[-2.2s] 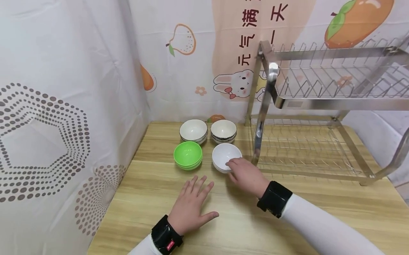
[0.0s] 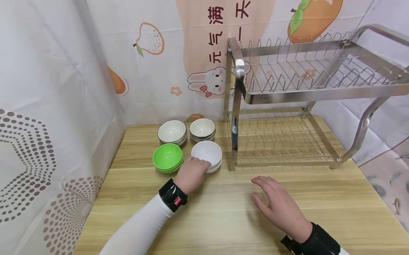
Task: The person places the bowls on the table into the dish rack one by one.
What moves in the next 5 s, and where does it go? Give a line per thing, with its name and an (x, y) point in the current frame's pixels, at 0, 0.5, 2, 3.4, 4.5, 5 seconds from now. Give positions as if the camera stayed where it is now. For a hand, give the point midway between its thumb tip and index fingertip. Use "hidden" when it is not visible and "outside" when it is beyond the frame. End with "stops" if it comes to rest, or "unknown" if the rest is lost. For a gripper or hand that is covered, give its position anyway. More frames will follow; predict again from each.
plain white bowl: (207, 153) (213, 161) (245, 196) (304, 117) stops
left hand: (210, 169) (214, 181) (245, 213) (270, 201) (254, 196) unknown
right hand: (257, 190) (256, 193) (256, 218) (317, 119) (313, 128) (272, 179)

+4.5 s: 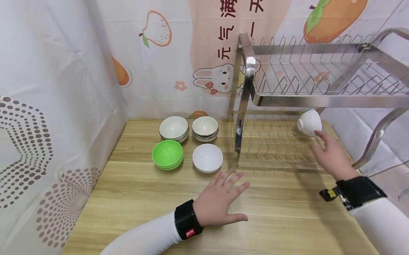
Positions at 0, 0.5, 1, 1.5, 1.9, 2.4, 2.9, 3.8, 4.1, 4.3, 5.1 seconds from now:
plain white bowl: (208, 157) (208, 157) (208, 157) (208, 157) (209, 156) (208, 157) (212, 156) (249, 209) (249, 210) (250, 206) (289, 123)
right hand: (318, 135) (273, 186) (269, 201) (272, 211) (275, 214) (272, 216) (272, 215) (262, 235) (263, 238) (265, 233) (303, 130)

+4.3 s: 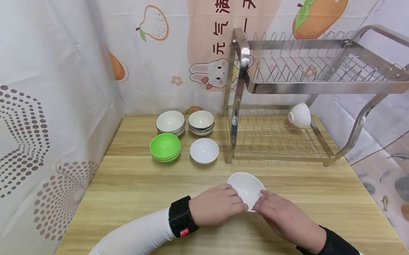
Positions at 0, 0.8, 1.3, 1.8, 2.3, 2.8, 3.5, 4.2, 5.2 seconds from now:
plain white bowl: (246, 190) (280, 114) stops
plain white bowl: (204, 151) (204, 151) (204, 151) (204, 151) (204, 151) (204, 151) (204, 151) (205, 149) (213, 160)
left hand: (245, 211) (272, 205) (271, 208) (268, 205) (263, 202) (248, 192) (230, 182) (214, 165) (216, 176)
right hand: (260, 214) (293, 121) (291, 118) (289, 120) (295, 116) (289, 132) (271, 178) (269, 188) (267, 191)

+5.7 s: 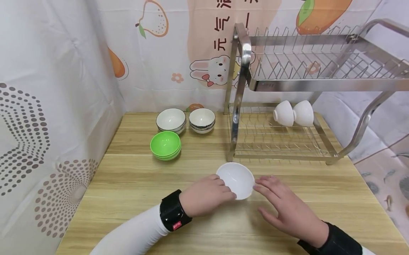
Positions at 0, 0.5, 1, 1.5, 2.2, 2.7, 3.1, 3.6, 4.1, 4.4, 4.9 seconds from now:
plain white bowl: (235, 181) (242, 189) (247, 184) (266, 137) (268, 114) stops
left hand: (231, 200) (241, 211) (247, 199) (249, 194) (260, 200) (259, 206) (258, 206) (254, 204) (246, 197) (242, 195) (237, 184)
right hand: (260, 200) (260, 211) (262, 204) (280, 147) (277, 118) (274, 119) (275, 120) (283, 123) (273, 156) (266, 176) (265, 187)

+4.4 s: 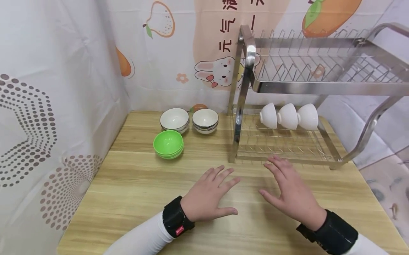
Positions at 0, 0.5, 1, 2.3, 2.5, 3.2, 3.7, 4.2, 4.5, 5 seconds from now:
patterned ceramic bowl with dark rim: (205, 119) (205, 119) (205, 119) (206, 119) (206, 118) (203, 128) (217, 169) (239, 198) (240, 198) (240, 195)
left hand: (243, 196) (239, 184) (223, 141) (214, 130) (214, 129) (208, 144) (215, 188) (234, 219) (234, 220) (235, 216)
right hand: (268, 177) (266, 189) (274, 203) (274, 213) (274, 213) (265, 208) (257, 205) (253, 220) (254, 225) (252, 219)

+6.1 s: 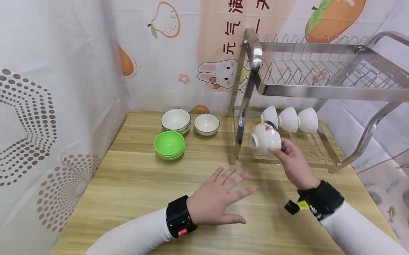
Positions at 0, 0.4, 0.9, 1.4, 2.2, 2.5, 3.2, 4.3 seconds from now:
patterned ceramic bowl with dark rim: (266, 138) (256, 119) (252, 119) stops
left hand: (254, 208) (265, 219) (265, 216) (258, 213) (255, 214) (252, 210) (243, 194) (217, 135)
right hand: (274, 145) (263, 121) (258, 119) (260, 116) (264, 121) (270, 132) (273, 179) (278, 193)

